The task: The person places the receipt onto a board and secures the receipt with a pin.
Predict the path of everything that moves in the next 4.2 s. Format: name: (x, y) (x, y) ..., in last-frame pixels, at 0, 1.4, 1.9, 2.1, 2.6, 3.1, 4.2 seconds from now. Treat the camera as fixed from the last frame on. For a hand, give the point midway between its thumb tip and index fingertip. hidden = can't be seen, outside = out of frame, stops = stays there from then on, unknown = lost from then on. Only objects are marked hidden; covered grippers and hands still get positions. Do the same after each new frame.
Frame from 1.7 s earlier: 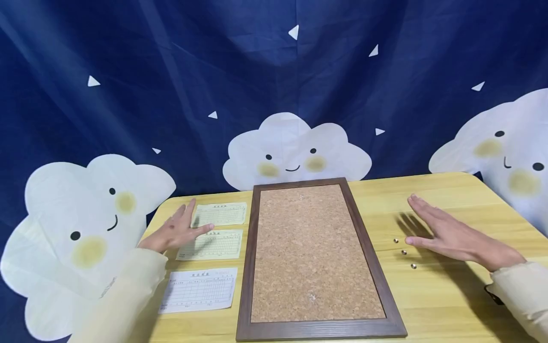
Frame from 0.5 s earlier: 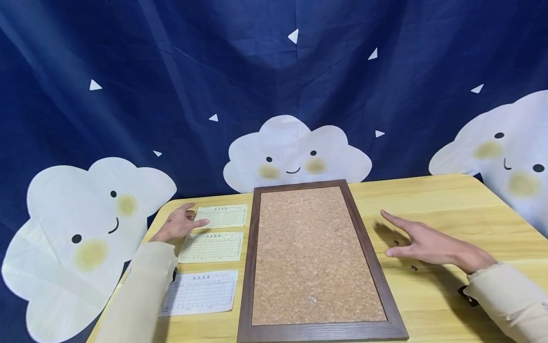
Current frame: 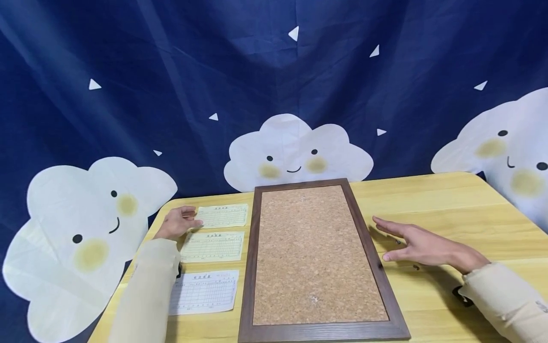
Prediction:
pale yellow paper receipt: (222, 215) (221, 214) (220, 210) (220, 209) (221, 208) (222, 202) (215, 210)
left hand: (196, 216) (195, 218) (196, 210) (196, 207) (199, 204) (199, 197) (190, 206)
right hand: (377, 238) (370, 248) stops

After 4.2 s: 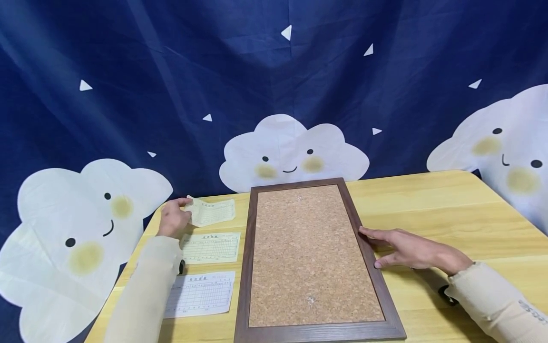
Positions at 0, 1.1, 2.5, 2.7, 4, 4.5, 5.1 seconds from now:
pale yellow paper receipt: (211, 212) (217, 201) (241, 192) (244, 192) (258, 188) (265, 187) (271, 186)
left hand: (186, 208) (193, 204) (216, 194) (219, 193) (234, 189) (240, 188) (247, 187)

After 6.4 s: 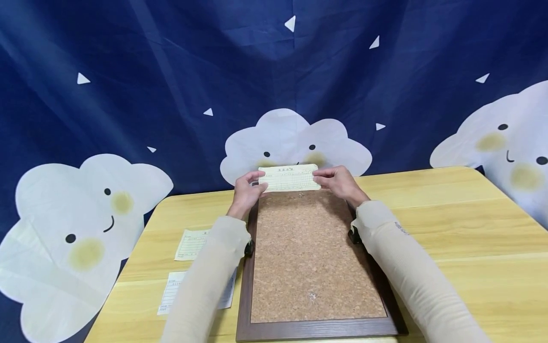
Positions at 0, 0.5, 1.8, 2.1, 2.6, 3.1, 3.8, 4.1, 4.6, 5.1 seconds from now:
pale yellow paper receipt: (289, 178) (293, 180) (298, 190) (298, 192) (300, 194) stops
left hand: (265, 180) (269, 180) (275, 190) (276, 193) (276, 195) stops
right hand: (313, 177) (317, 177) (320, 185) (321, 188) (322, 190) (323, 194) (326, 196) (337, 188) (357, 190) (370, 197)

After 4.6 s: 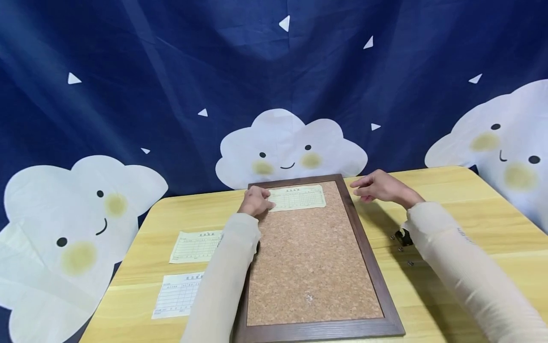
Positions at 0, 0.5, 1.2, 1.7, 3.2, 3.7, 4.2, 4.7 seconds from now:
metal thumbtack: (392, 238) (392, 238) (392, 238) (392, 238) (374, 214) (362, 203) (353, 197) (344, 193)
right hand: (353, 190) (366, 196) (387, 215) (393, 235) (377, 218) (364, 204) (356, 199) (345, 195)

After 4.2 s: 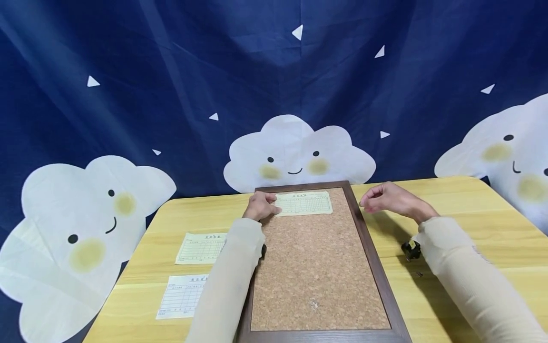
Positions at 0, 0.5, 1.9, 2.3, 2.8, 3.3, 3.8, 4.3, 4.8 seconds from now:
metal thumbtack: (360, 204) (352, 199) (335, 188) (330, 186) (323, 185) (319, 185) (316, 185) (311, 183) (309, 184)
right hand: (364, 206) (352, 201) (336, 189) (331, 189) (324, 188) (320, 187) (316, 186) (311, 185) (308, 185)

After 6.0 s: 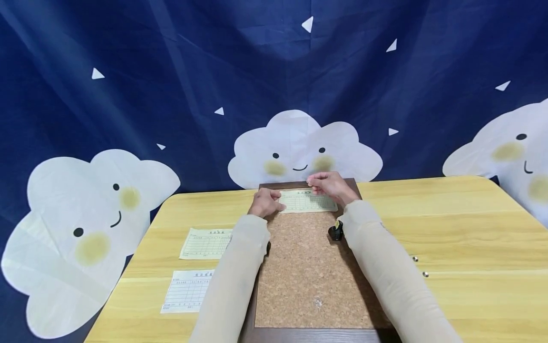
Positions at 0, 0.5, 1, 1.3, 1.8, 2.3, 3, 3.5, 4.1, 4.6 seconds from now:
right hand: (307, 180) (303, 181) (304, 183) (305, 185) (306, 188) (308, 189) stops

